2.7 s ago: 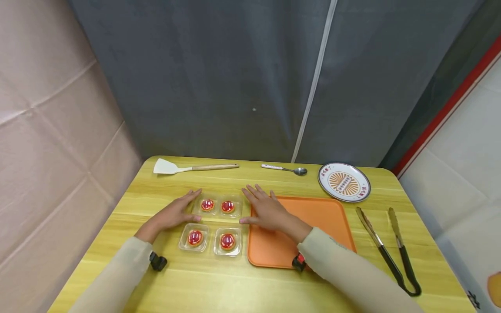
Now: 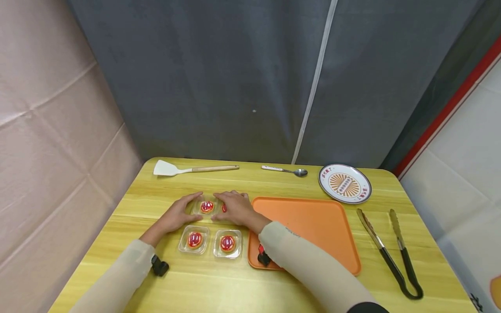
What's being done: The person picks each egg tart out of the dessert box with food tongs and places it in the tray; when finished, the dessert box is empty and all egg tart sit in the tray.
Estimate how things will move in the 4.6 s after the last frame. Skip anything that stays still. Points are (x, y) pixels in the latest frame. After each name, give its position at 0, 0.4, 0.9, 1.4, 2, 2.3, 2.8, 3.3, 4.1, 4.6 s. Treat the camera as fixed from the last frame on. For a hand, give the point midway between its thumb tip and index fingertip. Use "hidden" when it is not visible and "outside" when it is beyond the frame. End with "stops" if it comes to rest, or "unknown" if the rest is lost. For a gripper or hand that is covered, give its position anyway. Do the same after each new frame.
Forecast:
clear plastic dessert box lid: (207, 206) (207, 206) (206, 206) (207, 206) (206, 205) (206, 206) (206, 204) (204, 195) (205, 183) (205, 178)
left hand: (201, 205) (201, 205) (202, 205) (202, 205) (202, 206) (201, 206) (201, 202) (198, 191) (201, 181) (199, 178)
right hand: (210, 208) (211, 207) (210, 207) (211, 207) (210, 207) (209, 206) (209, 204) (206, 194) (212, 181) (212, 176)

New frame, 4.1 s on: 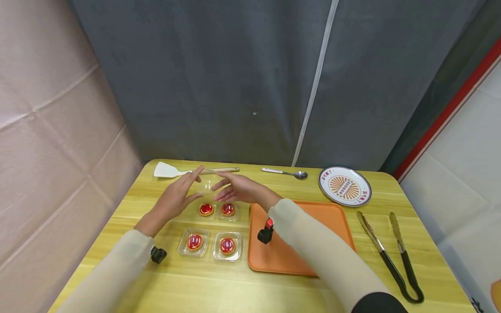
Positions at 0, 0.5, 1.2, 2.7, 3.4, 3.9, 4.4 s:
left hand: (201, 183) (200, 180) (202, 180) (201, 183) (207, 192) (224, 208) (226, 209)
right hand: (212, 183) (212, 178) (215, 183) (218, 185) (228, 199) (233, 210) (235, 210)

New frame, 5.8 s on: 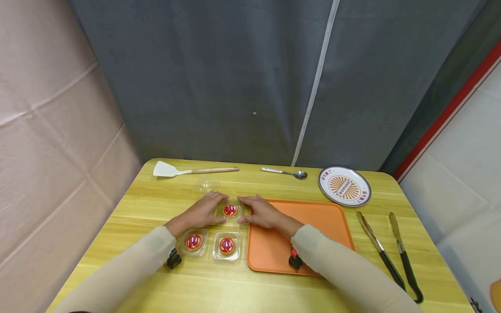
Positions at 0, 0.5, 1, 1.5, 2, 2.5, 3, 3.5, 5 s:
clear plastic dessert box lid: (230, 210) (230, 209) (230, 206) (229, 192) (231, 194) (231, 191) (236, 184) (238, 188) (238, 189)
left hand: (227, 210) (226, 210) (226, 211) (226, 191) (226, 189) (229, 185) (231, 184) (230, 187) (218, 191)
right hand: (237, 211) (236, 210) (236, 206) (237, 190) (237, 188) (239, 184) (240, 185) (242, 188) (247, 190)

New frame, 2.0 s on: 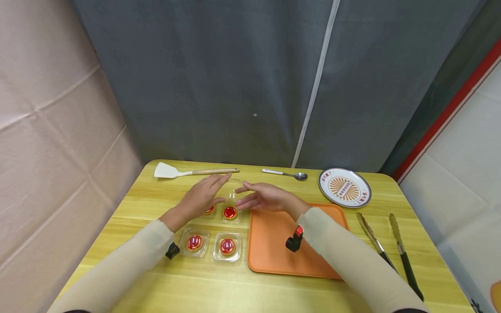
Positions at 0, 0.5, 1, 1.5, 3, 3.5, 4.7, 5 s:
clear plastic dessert box lid: (232, 195) (232, 192) (237, 185) (238, 189) stops
left hand: (227, 190) (230, 186) (232, 185) (231, 189) (218, 192) (201, 211) (193, 239) (193, 240)
right hand: (238, 189) (240, 185) (241, 186) (243, 189) (248, 191) (241, 203) (203, 236) (204, 239)

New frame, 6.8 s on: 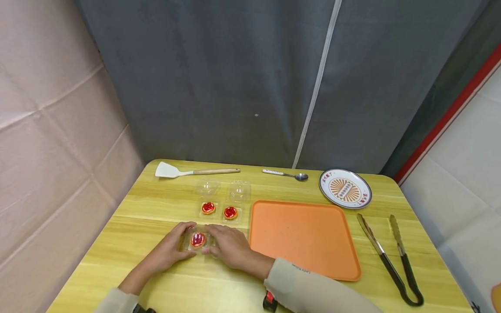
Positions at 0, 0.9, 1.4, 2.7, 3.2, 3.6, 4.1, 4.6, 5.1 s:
clear plastic dessert box lid: (198, 238) (197, 235) (191, 226) (177, 226) (169, 228) (168, 233) (170, 236) stops
left hand: (195, 240) (192, 233) (186, 222) (174, 226) (164, 228) (162, 232) stops
right hand: (201, 241) (200, 235) (195, 220) (183, 227) (175, 228) (175, 232) (175, 236) (176, 236) (178, 232)

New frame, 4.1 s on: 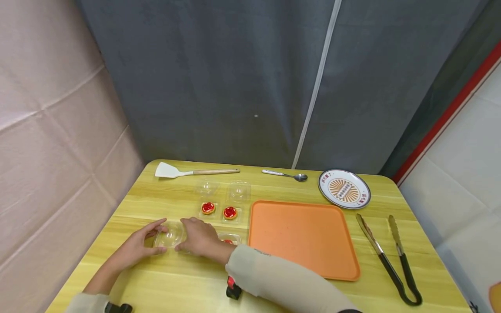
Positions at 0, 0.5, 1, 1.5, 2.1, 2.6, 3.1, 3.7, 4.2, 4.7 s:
left hand: (164, 235) (164, 236) (165, 233) (187, 230) (218, 243) (221, 251) stops
right hand: (175, 236) (175, 236) (178, 232) (188, 232) (225, 238) (233, 251) stops

